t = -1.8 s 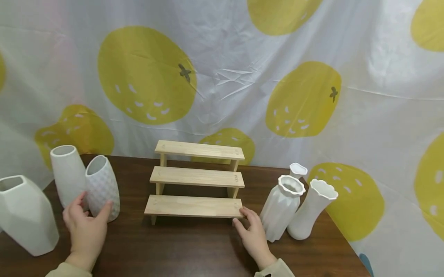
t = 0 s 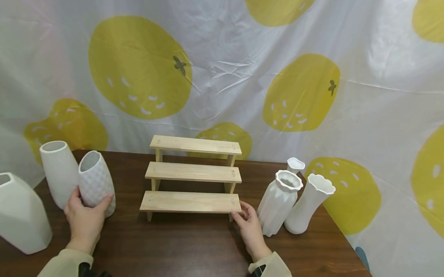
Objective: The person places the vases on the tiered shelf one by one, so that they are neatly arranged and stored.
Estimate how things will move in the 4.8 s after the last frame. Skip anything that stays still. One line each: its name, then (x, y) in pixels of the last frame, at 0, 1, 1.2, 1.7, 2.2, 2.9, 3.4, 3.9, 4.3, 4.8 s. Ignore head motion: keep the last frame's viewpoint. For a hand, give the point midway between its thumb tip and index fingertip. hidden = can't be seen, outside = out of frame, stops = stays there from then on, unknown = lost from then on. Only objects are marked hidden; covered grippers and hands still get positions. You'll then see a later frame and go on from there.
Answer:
white diamond-textured vase with slanted mouth: (96, 184) (101, 182) (107, 179) (139, 173) (165, 172) (178, 174) stops
left hand: (107, 188) (112, 185) (117, 181) (147, 175) (171, 174) (183, 176) stops

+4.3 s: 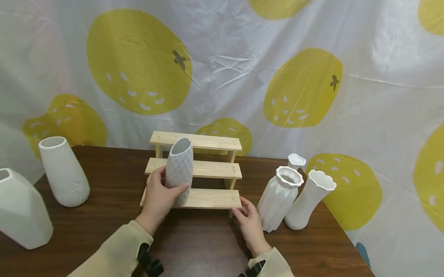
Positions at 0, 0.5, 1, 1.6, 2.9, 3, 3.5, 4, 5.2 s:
left hand: (184, 173) (185, 174) (183, 174) (158, 178) (156, 192) stops
right hand: (237, 197) (237, 198) (237, 197) (238, 197) (238, 198) (238, 200) (249, 204) (278, 200) (276, 194)

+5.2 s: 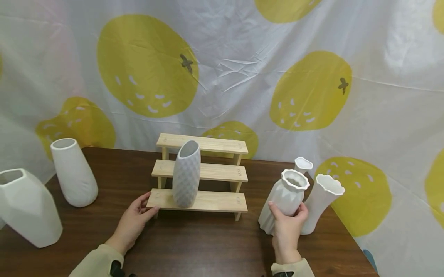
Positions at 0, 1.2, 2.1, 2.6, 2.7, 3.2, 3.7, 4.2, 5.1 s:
white ribbed vase with ruffled rim: (284, 202) (256, 180) (223, 176) (219, 175) stops
right hand: (283, 197) (258, 178) (227, 171) stops

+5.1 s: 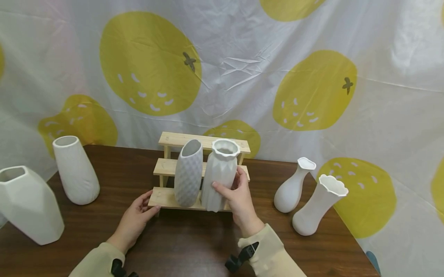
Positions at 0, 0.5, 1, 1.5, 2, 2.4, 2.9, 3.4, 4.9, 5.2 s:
white narrow-necked bulb vase: (292, 187) (292, 187) (292, 187) (292, 187) (292, 187) (293, 185) (294, 184) (295, 183) (287, 182) (284, 179)
right hand: (226, 172) (243, 175) (262, 179) (281, 183) (285, 184) (287, 183) (291, 180) (290, 180) (283, 181) (281, 178)

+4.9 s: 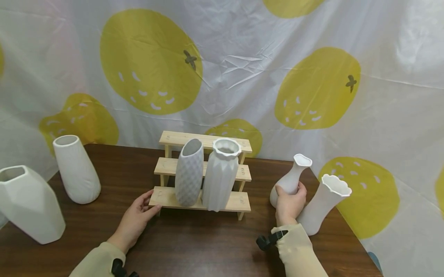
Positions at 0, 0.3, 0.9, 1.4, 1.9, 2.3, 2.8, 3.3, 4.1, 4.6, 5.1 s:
white narrow-necked bulb vase: (289, 182) (286, 179) (283, 167) (273, 156) (256, 150) (247, 145) (241, 143) (238, 141) stops
right hand: (285, 180) (282, 177) (280, 166) (272, 156) (255, 150) (246, 147) (241, 147) (239, 147) (238, 146) (240, 147) (251, 158)

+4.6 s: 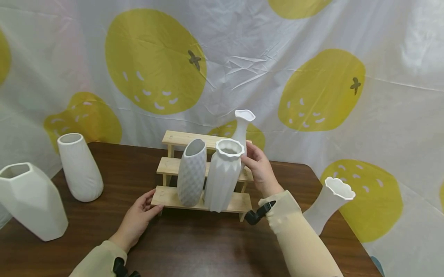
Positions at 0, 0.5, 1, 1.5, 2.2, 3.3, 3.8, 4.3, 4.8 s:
left hand: (167, 192) (167, 191) (167, 191) (167, 192) (166, 192) (148, 189) (85, 180) (46, 183) (49, 186)
right hand: (243, 148) (254, 159) (258, 179) (252, 196) (248, 200) stops

